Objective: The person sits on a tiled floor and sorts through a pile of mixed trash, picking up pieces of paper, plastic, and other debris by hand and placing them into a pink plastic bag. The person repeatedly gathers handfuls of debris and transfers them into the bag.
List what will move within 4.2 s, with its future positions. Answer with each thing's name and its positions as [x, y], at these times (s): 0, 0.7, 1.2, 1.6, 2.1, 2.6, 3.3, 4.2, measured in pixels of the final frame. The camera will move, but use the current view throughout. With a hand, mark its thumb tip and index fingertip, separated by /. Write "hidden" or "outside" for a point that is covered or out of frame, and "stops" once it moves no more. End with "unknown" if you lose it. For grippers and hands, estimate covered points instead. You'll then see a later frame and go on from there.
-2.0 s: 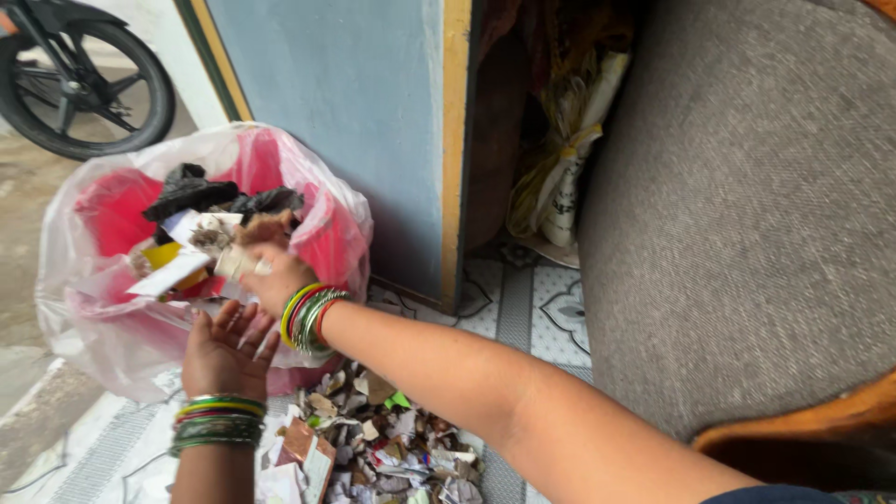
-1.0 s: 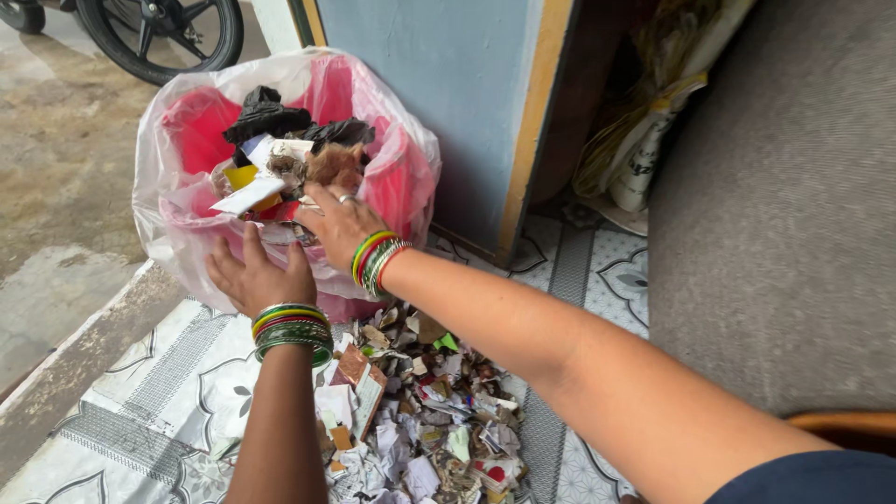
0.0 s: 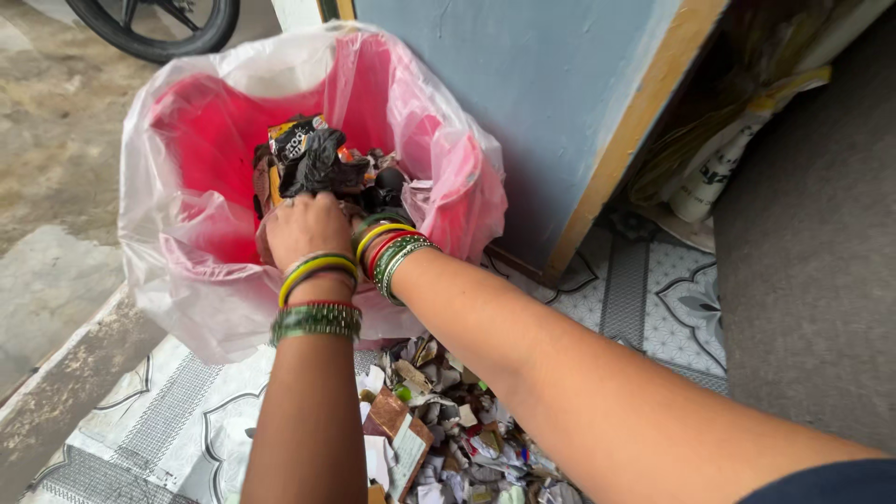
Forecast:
crumpled black plastic bag: [319, 160] [324, 183] stops
handful of mixed paper scraps: hidden hidden hidden hidden hidden [370, 483] outside [386, 473]
left hand: [344, 212]/[326, 215] [280, 358]/[248, 282] [384, 485]/[321, 455] [415, 488]/[366, 461] outside/[413, 502] [325, 481]/[361, 460] outside [322, 457]/[350, 442]
right hand: [332, 247]/[338, 231] [309, 356]/[295, 334] outside/[375, 459] outside/[413, 472] [459, 492]/[454, 487] [385, 477]/[383, 462] outside [392, 393]/[369, 398]

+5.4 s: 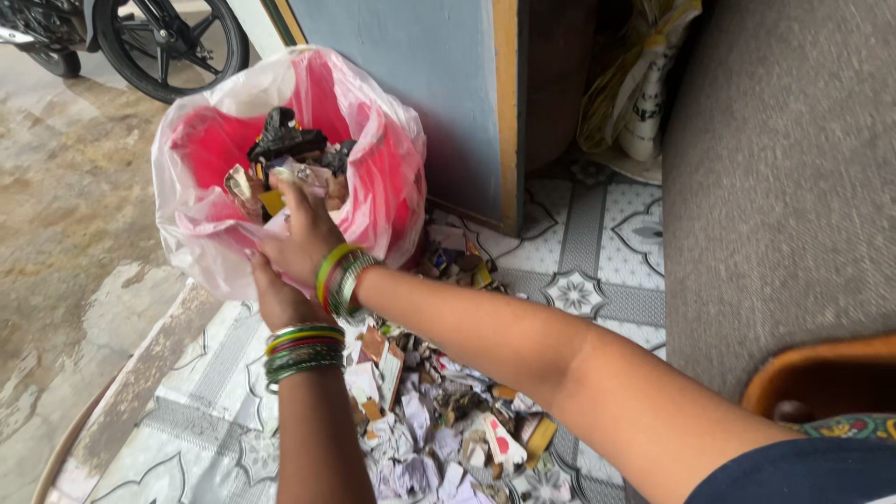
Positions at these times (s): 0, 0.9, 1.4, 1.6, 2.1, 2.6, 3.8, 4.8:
handful of mixed paper scraps: [284, 221] [308, 221] stops
white card with red dot: [501, 441] [462, 380] [445, 354] [423, 354] [351, 354] [293, 279] hidden [321, 143]
clump of paper and brown debris: hidden hidden hidden hidden hidden hidden [382, 294] [359, 336]
left hand: [256, 256]/[284, 234] [477, 460]/[418, 401] [429, 415]/[399, 391] [403, 397]/[381, 387] [300, 372]/[318, 340] [271, 300]/[291, 280] [378, 295]/[398, 299] [360, 330]/[360, 331]
right hand: [253, 234]/[269, 169] [478, 470]/[432, 410] [446, 391]/[435, 378] [411, 375]/[417, 358] [347, 326]/[338, 331] [304, 278]/[299, 274] [385, 310]/[377, 315] [366, 364]/[390, 356]

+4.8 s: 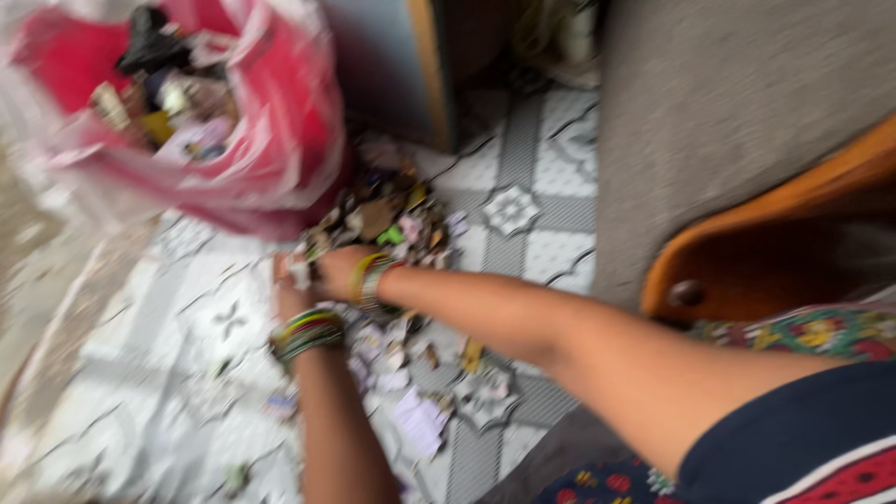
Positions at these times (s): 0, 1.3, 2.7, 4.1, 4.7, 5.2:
flat lavender paper sheet: [420, 421] [420, 421] [420, 421] [420, 421] [420, 421] [397, 385]
left hand: [303, 261]/[305, 262] [228, 265]/[260, 240] [256, 272]/[289, 265] [310, 313]/[327, 313] [409, 307]/[431, 331] [318, 333]/[297, 342]
right hand: [308, 291]/[335, 282] [313, 209]/[297, 223] [304, 253]/[298, 259] [364, 278]/[375, 289] [419, 314]/[428, 313] [390, 395]/[405, 393]

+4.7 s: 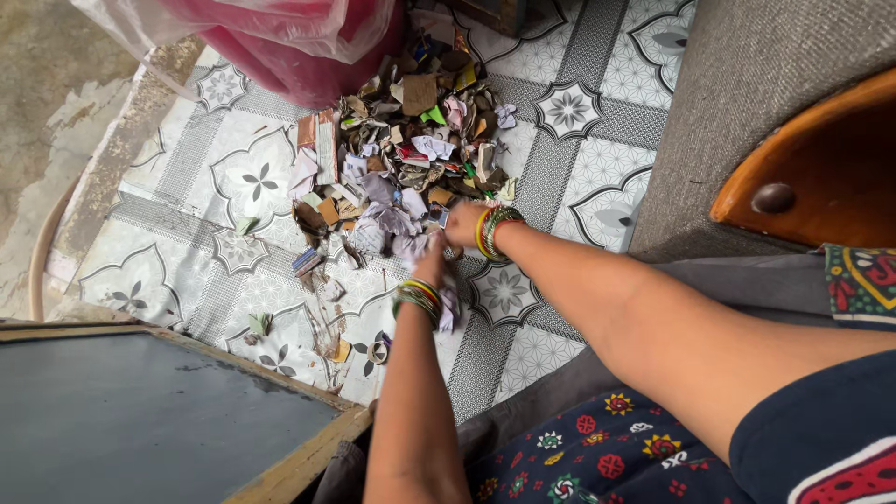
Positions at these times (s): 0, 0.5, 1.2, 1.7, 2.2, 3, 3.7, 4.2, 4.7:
flat lavender paper sheet: [448, 308] [424, 290] [391, 266] [300, 159] [260, 89] [238, 44] outside stops
left hand: [436, 229]/[456, 256] [341, 242]/[320, 248] [364, 247]/[354, 254] [273, 152]/[291, 144] [241, 93]/[238, 89] [211, 81]/[228, 74] [180, 22]/outside outside [294, 80]/[237, 45]
right hand: [445, 237]/[456, 237] [406, 315]/[423, 314] [405, 262]/[394, 257] [289, 153]/[312, 157] [264, 96]/[260, 76] [274, 55]/[269, 24] [233, 37]/outside [213, 7]/outside [301, 87]/[295, 19]

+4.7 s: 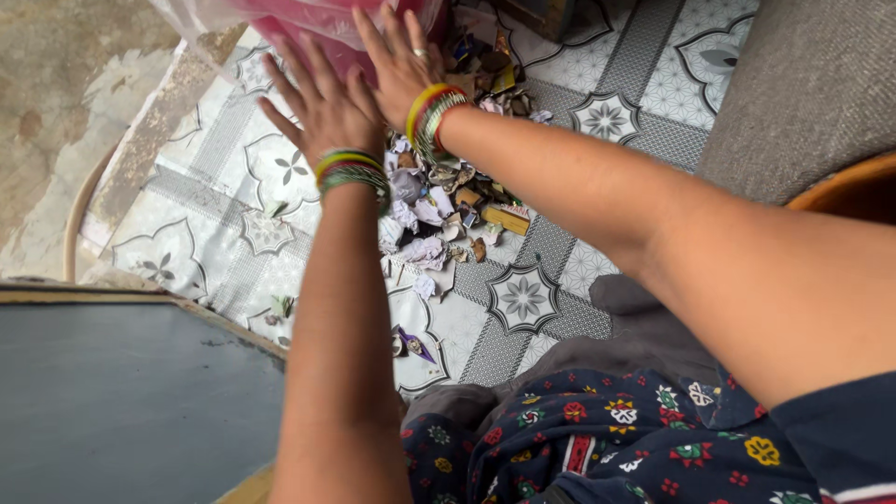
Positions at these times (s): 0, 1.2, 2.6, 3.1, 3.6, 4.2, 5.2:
crumpled lavender paper scrap: hidden [388, 194] [300, 55] outside stops
crumpled white paper ball: [376, 233] [376, 233] [376, 233] [376, 233] [376, 233] hidden [345, 154]
left hand: [357, 68]/[308, 31] [385, 220]/[360, 193] [314, 102]/[260, 84] [307, 73]/[254, 48] [338, 131]/[302, 91] [387, 241]/[368, 222] [359, 172]/[325, 163]
right hand: [357, 76]/[359, 10] [395, 223]/[381, 207] [325, 81]/[317, 79] [312, 24]/outside [340, 110]/[316, 82] [386, 238]/[379, 227] [367, 173]/[372, 142]

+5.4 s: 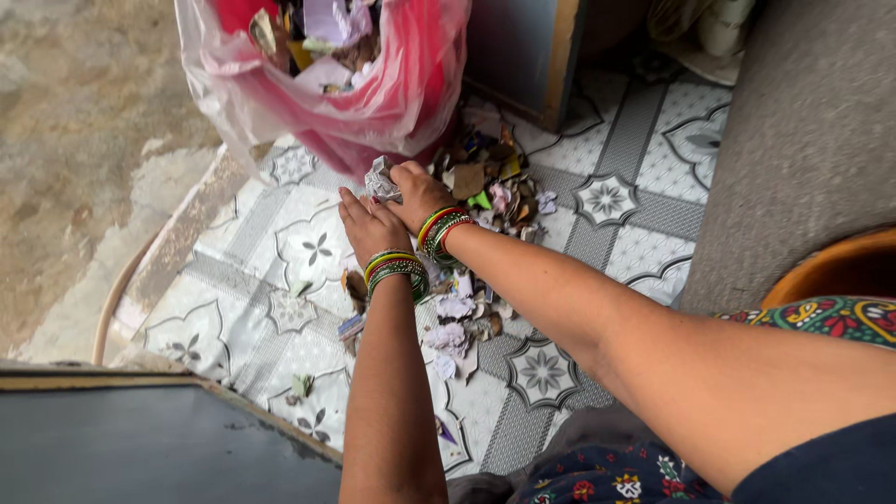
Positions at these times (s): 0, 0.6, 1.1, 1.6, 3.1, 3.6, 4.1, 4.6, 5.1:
crumpled white paper ball: [381, 179] [369, 109] outside outside outside outside outside hidden hidden
small debris scrap: hidden hidden hidden hidden [396, 175] [386, 148] hidden hidden hidden
left hand: [372, 200]/[339, 189] [370, 128]/[363, 120] [332, 81]/[305, 58] [355, 119]/[317, 85] [388, 202]/[354, 190] [371, 143]/[333, 102] [308, 187]/[263, 147] [333, 180]/[299, 136] [361, 273]/[335, 239]
right hand: [380, 202]/[392, 177] [375, 133]/[388, 122] [340, 83]/[323, 50] [351, 120]/[336, 98] [397, 204]/[404, 204] [390, 159]/[387, 150] [295, 162]/[285, 97] [331, 145]/[309, 97] [355, 257]/[352, 227]

